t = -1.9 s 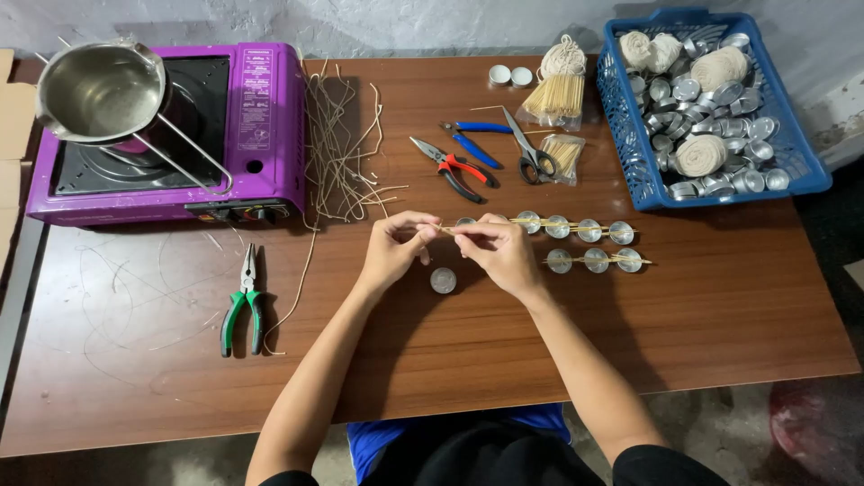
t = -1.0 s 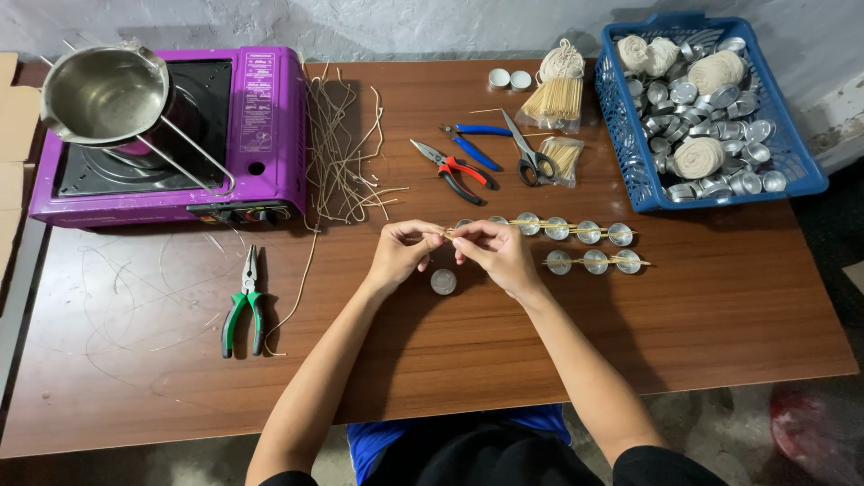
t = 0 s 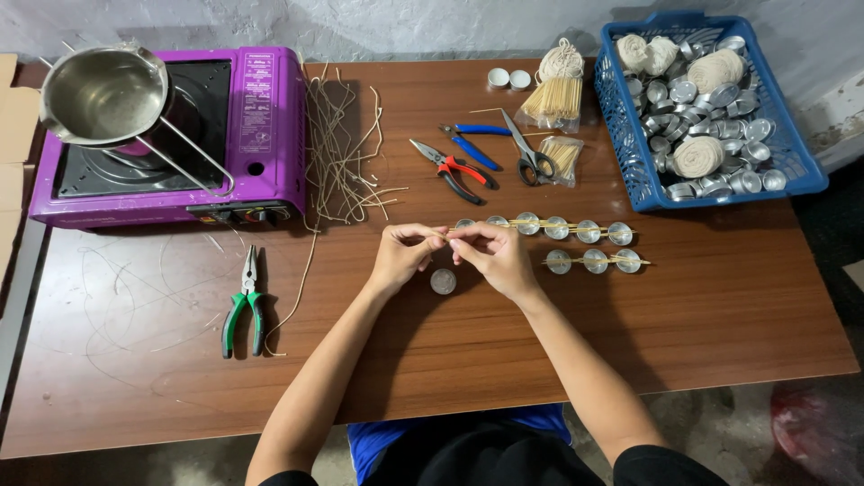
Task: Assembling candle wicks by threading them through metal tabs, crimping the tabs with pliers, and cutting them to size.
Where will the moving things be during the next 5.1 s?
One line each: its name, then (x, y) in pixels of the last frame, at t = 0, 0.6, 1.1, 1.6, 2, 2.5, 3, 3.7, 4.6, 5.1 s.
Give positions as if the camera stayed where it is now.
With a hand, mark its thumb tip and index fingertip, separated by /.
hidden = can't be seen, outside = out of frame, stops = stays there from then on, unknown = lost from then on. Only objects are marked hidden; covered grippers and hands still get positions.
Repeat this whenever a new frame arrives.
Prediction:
pair of toothpicks with wick: (447, 236) (443, 232) (450, 235) (452, 231) (452, 231) (451, 232) (448, 240) (447, 241) (451, 239) (445, 267)
left hand: (445, 239)/(443, 233) (442, 231)/(443, 219) (442, 232)/(443, 229) (442, 227)/(445, 224) (443, 226)/(445, 224) (443, 227)/(444, 227) (439, 235)/(444, 244) (442, 230)/(443, 240) (429, 230)/(439, 237) (426, 270)/(423, 266)
right hand: (451, 244)/(448, 236) (456, 239)/(451, 230) (458, 241)/(451, 236) (459, 238)/(453, 234) (458, 238)/(453, 228) (455, 238)/(450, 229) (450, 243)/(444, 236) (450, 240)/(442, 244) (457, 246)/(454, 232) (459, 267)/(456, 267)

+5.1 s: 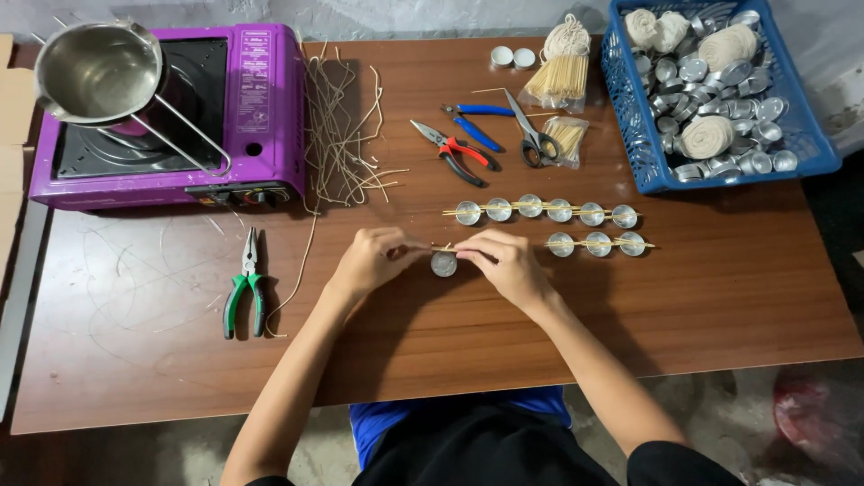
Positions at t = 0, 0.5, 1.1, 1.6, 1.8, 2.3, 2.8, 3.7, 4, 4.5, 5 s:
aluminum tealight cup: (444, 265) (444, 265) (444, 265) (444, 265) (444, 264) (463, 260) (527, 249) stops
pair of toothpicks with wick: (444, 250) (444, 264) (444, 264) (445, 264) (444, 264) (461, 260) (527, 249) stops
left hand: (425, 253)/(422, 249) (426, 270)/(429, 263) (426, 272)/(429, 264) (427, 278)/(426, 258) (425, 282)/(425, 252) (419, 283)/(423, 246) (422, 283)/(425, 249) (422, 283)/(427, 248) (421, 283)/(426, 249) (421, 283)/(426, 246) (424, 253)/(415, 247)
right hand: (458, 250)/(455, 250) (459, 262)/(455, 262) (457, 265)/(455, 263) (455, 281)/(455, 253) (446, 285)/(447, 251) (463, 275)/(463, 249) (525, 264)/(530, 237) (530, 267)/(535, 241) (531, 268)/(537, 241) (528, 272)/(538, 232) (717, 118)/(725, 101)

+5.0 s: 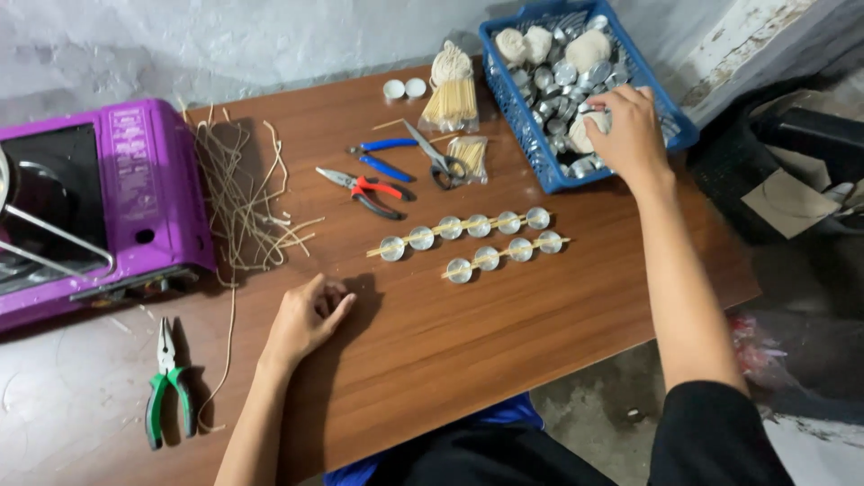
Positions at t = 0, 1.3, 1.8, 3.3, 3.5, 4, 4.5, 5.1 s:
left hand: (352, 300)/(341, 297) (317, 279)/(313, 271) (288, 235)/(286, 225) (299, 232)/(287, 233) stops
right hand: (586, 118)/(589, 103) (384, 325)/(373, 295) (381, 328)/(375, 288) (462, 182)/(457, 158) (470, 179)/(461, 159) (458, 177)/(456, 165) (457, 179)/(467, 176) (471, 192)/(477, 192)

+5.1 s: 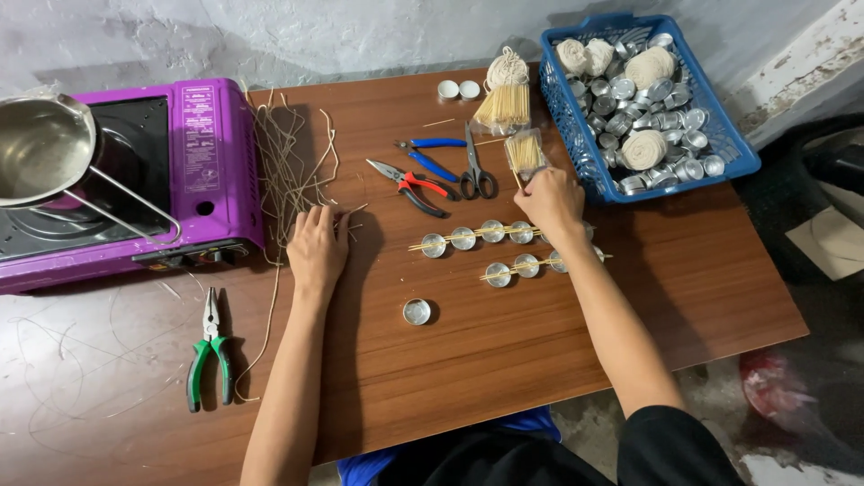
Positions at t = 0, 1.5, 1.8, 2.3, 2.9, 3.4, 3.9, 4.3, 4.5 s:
pair of toothpicks: hidden hidden (515, 187) (520, 188) (514, 187) (485, 204) (393, 277) (383, 275) (390, 279)
left hand: (348, 220)/(333, 221) (346, 219)/(333, 222) (347, 219)/(334, 222) (346, 219)/(334, 220) (343, 217)/(336, 216) (340, 216)/(336, 216) (321, 230)/(316, 222) (319, 220)/(314, 207) (323, 207)/(326, 197)
right hand: (519, 198)/(525, 198) (510, 182)/(519, 183) (521, 183)/(521, 188) (530, 202)/(536, 205) (515, 201)/(519, 200) (484, 214)/(486, 211) (407, 279)/(412, 281) (392, 283)/(404, 281) (405, 230)/(412, 228)

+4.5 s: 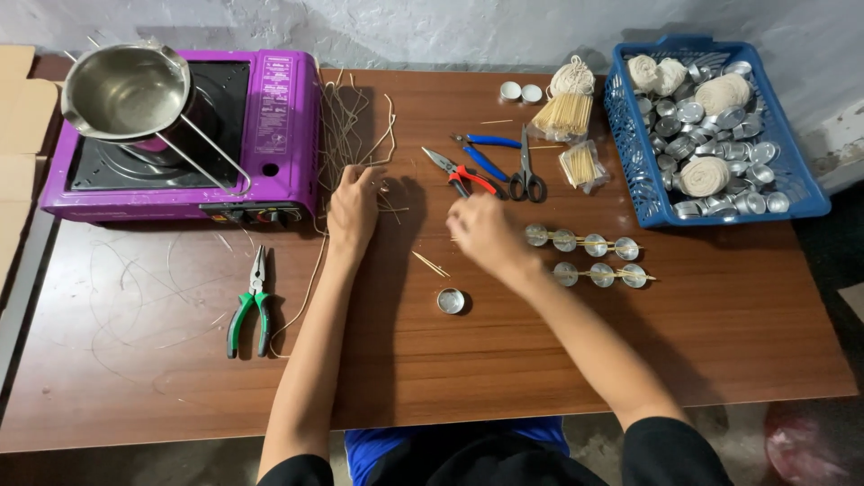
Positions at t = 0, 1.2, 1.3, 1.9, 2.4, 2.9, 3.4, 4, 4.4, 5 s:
blue-handled cutters: (485, 150) (466, 178) (459, 191) (416, 195) (416, 195) (414, 199) (418, 197) (413, 197) (415, 196) (448, 194)
right hand: (451, 220)/(458, 219) (464, 169)/(460, 190) (458, 179)/(450, 200) (413, 209)/(427, 211) (416, 208)/(427, 206) (416, 210)/(425, 213) (418, 206)/(428, 211) (414, 208)/(425, 210) (418, 209)/(434, 214) (449, 207)/(461, 192)

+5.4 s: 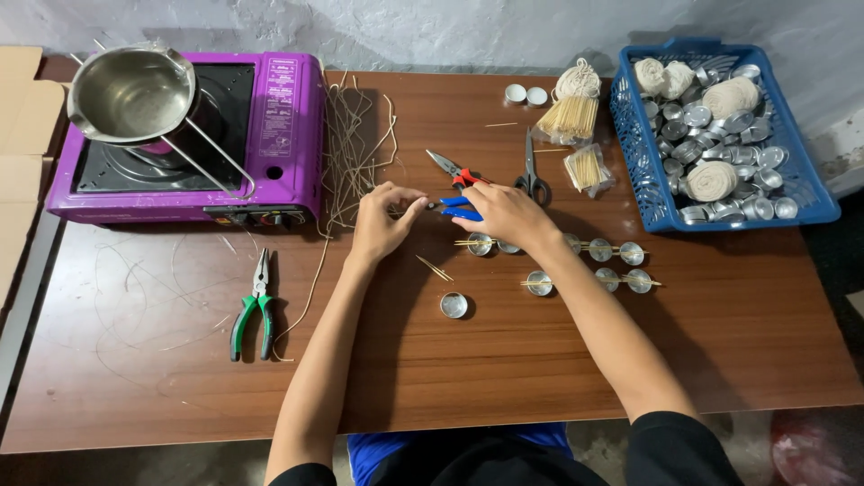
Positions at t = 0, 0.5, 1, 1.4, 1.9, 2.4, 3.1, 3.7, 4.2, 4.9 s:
pair of toothpicks: (433, 269) (433, 269) (433, 269) (426, 258) (427, 248) (459, 242) stops
blue-handled cutters: (456, 208) (507, 156) (493, 147) (505, 162) stops
short piece of wick: (425, 204) (395, 181) (404, 203) (397, 202) (405, 209) (451, 239) (452, 237) (458, 238) stops
left hand: (427, 203)/(425, 198) (394, 184)/(395, 183) (410, 201)/(403, 193) (399, 204)/(397, 197) (410, 210)/(404, 199) (454, 237)/(455, 228) (452, 233)/(454, 227) (461, 236)/(461, 230) (460, 239)/(461, 233) (463, 240)/(464, 238)
right hand: (458, 223)/(468, 199) (493, 170)/(525, 156) (483, 155)/(504, 146) (441, 269)/(448, 266) (437, 257)/(443, 254) (462, 251)/(462, 241) (463, 242)/(458, 227) (467, 235)/(460, 225) (466, 240)/(461, 230) (463, 244)/(458, 229)

